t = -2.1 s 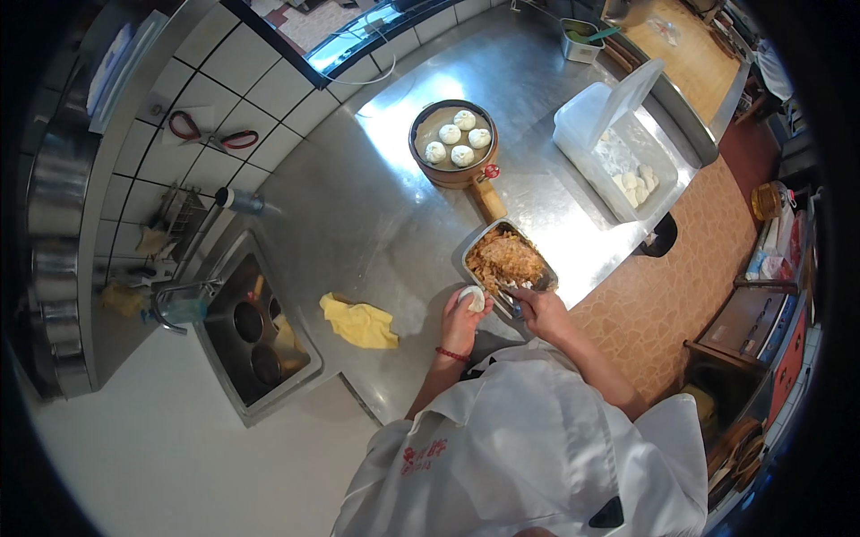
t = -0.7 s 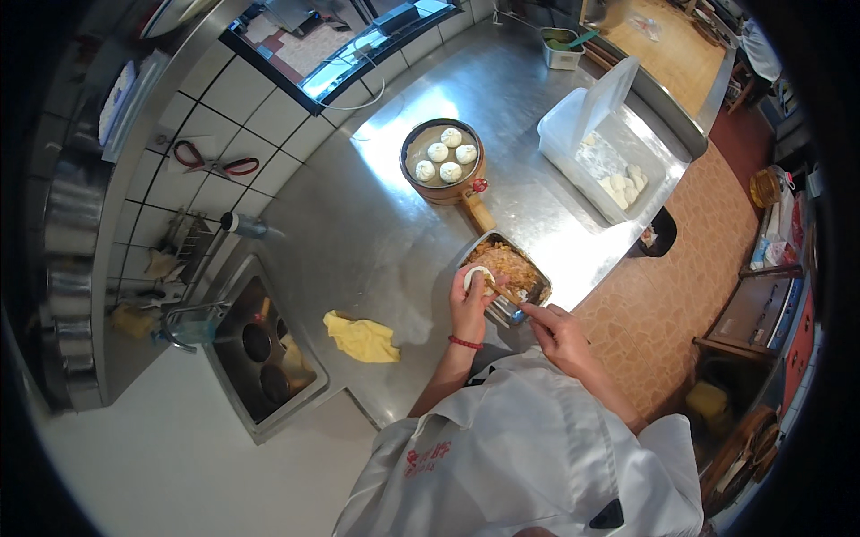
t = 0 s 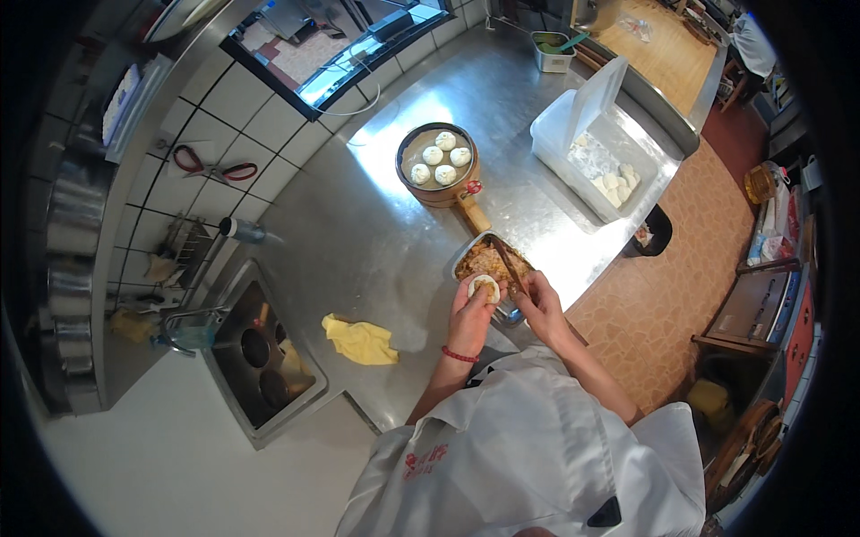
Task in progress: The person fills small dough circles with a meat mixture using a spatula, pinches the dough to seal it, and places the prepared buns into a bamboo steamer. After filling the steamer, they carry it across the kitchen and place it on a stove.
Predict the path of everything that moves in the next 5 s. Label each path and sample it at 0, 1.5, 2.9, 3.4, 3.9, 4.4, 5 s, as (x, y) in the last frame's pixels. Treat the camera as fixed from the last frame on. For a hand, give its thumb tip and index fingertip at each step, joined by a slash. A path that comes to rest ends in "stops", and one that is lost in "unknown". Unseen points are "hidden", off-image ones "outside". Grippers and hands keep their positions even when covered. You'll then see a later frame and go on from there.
white dough wrapper / bun: (484, 289) (494, 288) (504, 294) (502, 299) (500, 297) (500, 292) (501, 288)
thin wooden spatula: (511, 267) (509, 268) (515, 270) (506, 291) (498, 289) (511, 283) (513, 266)
left hand: (482, 286)/(486, 274) (493, 289)/(498, 277) (500, 291)/(508, 278) (502, 296)/(505, 284) (504, 296)/(505, 276) (498, 289)/(502, 276) (495, 286)/(503, 274)
right hand: (517, 293)/(521, 293) (511, 296)/(516, 292) (517, 298)/(516, 284) (517, 297)/(514, 286) (516, 294)/(512, 284) (514, 294)/(511, 277) (512, 292)/(516, 286)

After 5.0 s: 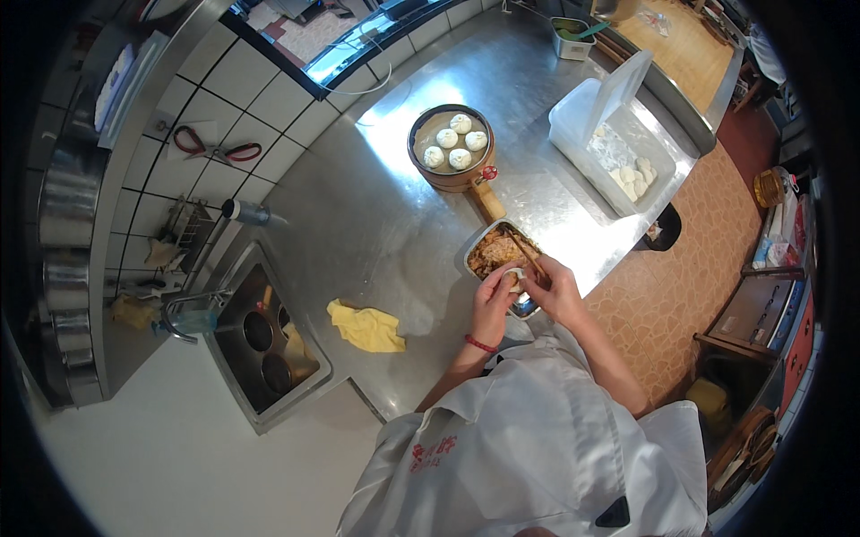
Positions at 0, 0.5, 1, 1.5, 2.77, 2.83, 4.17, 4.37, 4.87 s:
thin wooden spatula: (528, 256) (523, 273) (520, 263) (508, 273) (504, 277) (504, 277) (507, 258) (505, 270) (499, 256)
left hand: (508, 276)/(517, 264) (511, 280)/(512, 270) (508, 278)/(512, 263) (511, 282)/(511, 266) (486, 266)/(511, 278) (488, 265)/(511, 275) (496, 263)/(515, 276) (496, 263)/(515, 279) (490, 259)/(515, 274)
right hand: (526, 283)/(531, 277) (524, 285)/(523, 269) (524, 281)/(529, 275) (524, 283)/(521, 268) (516, 289)/(517, 281) (515, 291)/(517, 285) (519, 285)/(520, 277) (517, 285)/(516, 276) (518, 281)/(517, 268)

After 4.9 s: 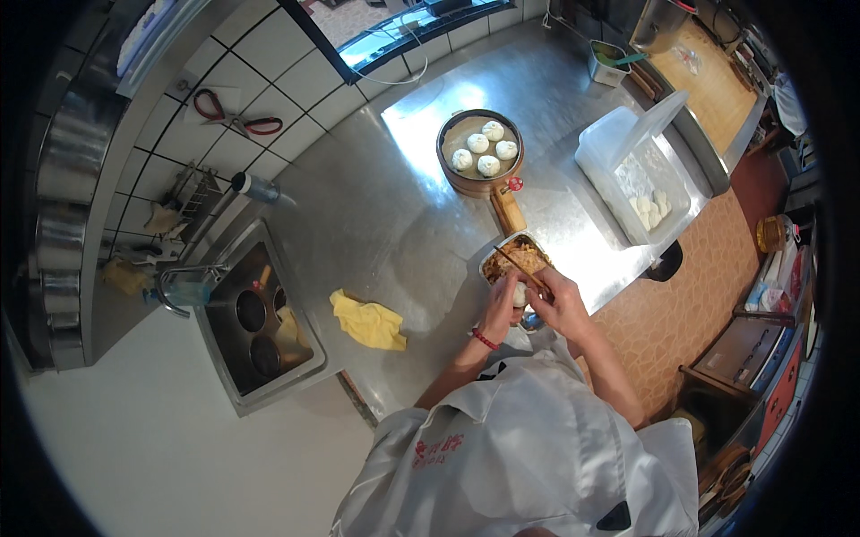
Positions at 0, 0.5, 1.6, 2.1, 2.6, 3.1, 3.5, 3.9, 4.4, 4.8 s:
white dough wrapper / bun: (519, 294) (513, 278) (461, 132) (457, 131) (457, 131) (457, 131) (457, 131) (480, 130) (636, 246) (747, 332)
thin wooden spatula: (521, 268) (507, 255) (439, 109) (485, 130) (554, 275) (561, 284) (561, 284) (561, 284) hidden hidden
small bamboo steamer with handle: (480, 150) (480, 150) (480, 150) (480, 150) (480, 150) (480, 150) (480, 150) (512, 144) (657, 283) (741, 358)
left hand: (507, 269)/(528, 287) (491, 259)/(520, 260) (455, 258)/(460, 255) (458, 265)/(463, 261) (478, 283)/(472, 275) (462, 296)/(456, 290) (454, 315)/(451, 311) (442, 274)/(432, 265) (628, 247)/(597, 202) (730, 319)/(733, 296)
right hand: (533, 294)/(532, 281) (525, 278)/(526, 267) (465, 129)/(469, 125) (512, 158)/(513, 161) (566, 300)/(565, 294) (535, 213)/(530, 217) (504, 200)/(497, 206) (542, 196)/(536, 213) (618, 318)/(594, 341) (684, 377)/(669, 385)

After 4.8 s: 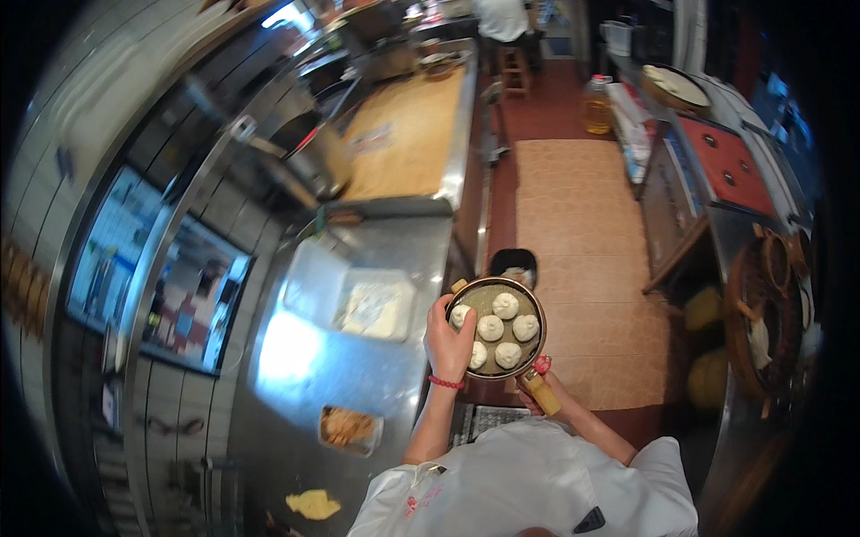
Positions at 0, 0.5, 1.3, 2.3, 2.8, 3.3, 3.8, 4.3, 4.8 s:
white dough wrapper / bun: (460, 315) (642, 209) (731, 144) (752, 155) (750, 157) (750, 157) hidden hidden hidden
small bamboo steamer with handle: (494, 328) (655, 238) (733, 166) (748, 170) stops
woven bamboo steamer lid: hidden (803, 247) (803, 247) (803, 247) (805, 246) (795, 196) (752, 148) (755, 160) (755, 159)
left hand: (472, 311)/(452, 297) (641, 220)/(624, 198) (635, 150)/(633, 152) (651, 142)/(649, 146) (652, 149)/(649, 150) (659, 159)/(656, 162) (644, 162)/(640, 165) (654, 178)/(650, 183) (648, 182)/(661, 194)
right hand: (529, 369)/(522, 389) (645, 307)/(628, 323) (721, 197)/(715, 203) (731, 183)/(728, 183) (794, 252)/(801, 248) (781, 204)/(783, 196) (747, 157)/(746, 153) (756, 162)/(761, 159) (709, 155)/(708, 154)

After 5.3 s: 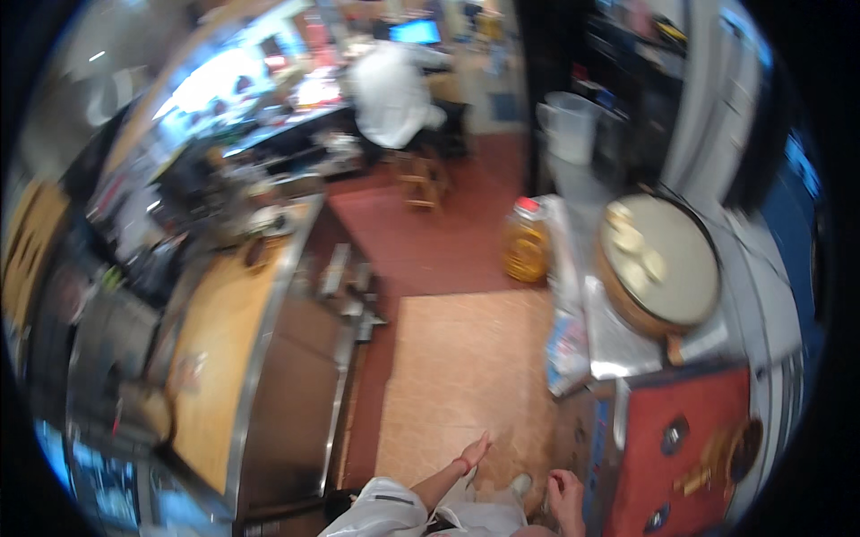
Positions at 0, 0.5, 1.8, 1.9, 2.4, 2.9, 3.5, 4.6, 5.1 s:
left hand: (486, 432)/(489, 439) (294, 506)/(312, 504) (252, 447)/(267, 446) (251, 443)/(266, 443) (269, 456)/(285, 458) (327, 515)/(342, 511) (473, 536)/(485, 531) outside outside
right hand: (552, 480)/(553, 474) (325, 424)/(323, 418) (116, 290)/(117, 288) (117, 286)/(118, 286) (143, 317)/(146, 319) (238, 412)/(244, 414) (246, 520)/(249, 520) outside outside

